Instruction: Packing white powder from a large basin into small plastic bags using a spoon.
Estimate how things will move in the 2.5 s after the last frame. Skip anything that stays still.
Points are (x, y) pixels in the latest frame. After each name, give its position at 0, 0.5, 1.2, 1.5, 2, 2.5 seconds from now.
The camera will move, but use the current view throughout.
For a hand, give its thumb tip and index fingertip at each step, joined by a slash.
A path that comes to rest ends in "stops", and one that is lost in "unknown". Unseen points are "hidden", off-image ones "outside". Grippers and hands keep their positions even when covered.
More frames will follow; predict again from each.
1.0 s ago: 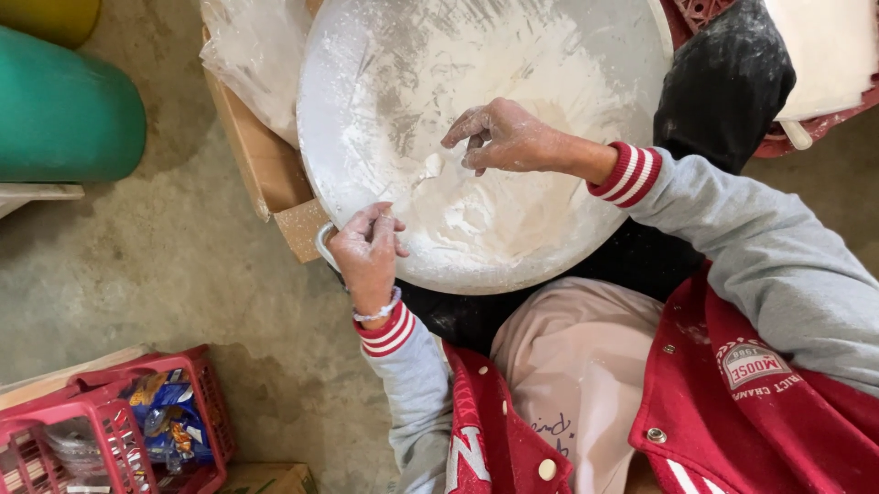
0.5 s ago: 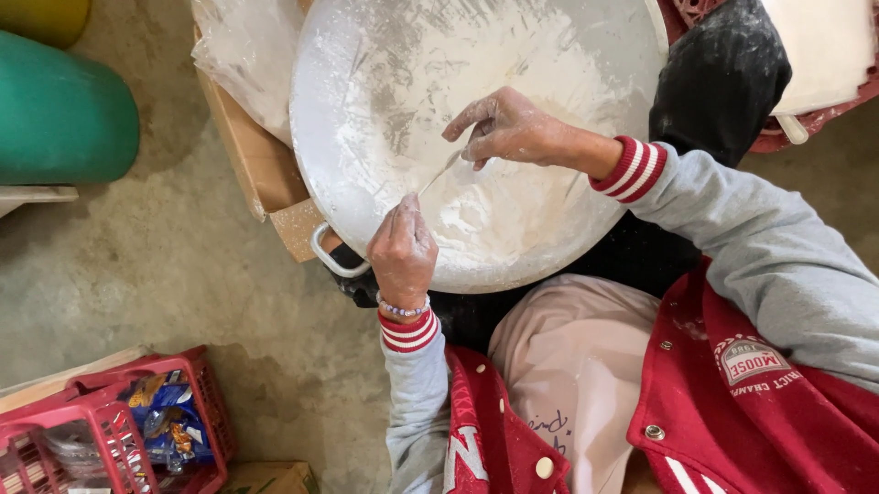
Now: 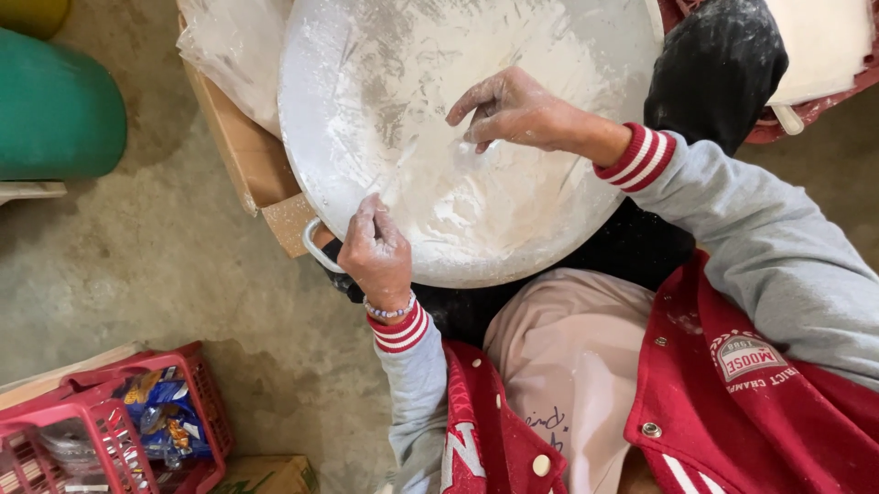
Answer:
small clear plastic bag: (430, 155) (491, 134) (491, 130) (487, 95) (490, 76) (476, 98)
left hand: (374, 206)/(374, 196) (424, 227)/(425, 229) (427, 207)/(429, 187) (418, 205)/(431, 192) (420, 212)/(434, 198) (419, 215)/(433, 200)
right hand: (467, 137)/(451, 130) (504, 110)/(494, 106) (518, 118)/(497, 107) (510, 79)/(504, 76) (523, 25)/(508, 4) (474, 74)/(475, 60)

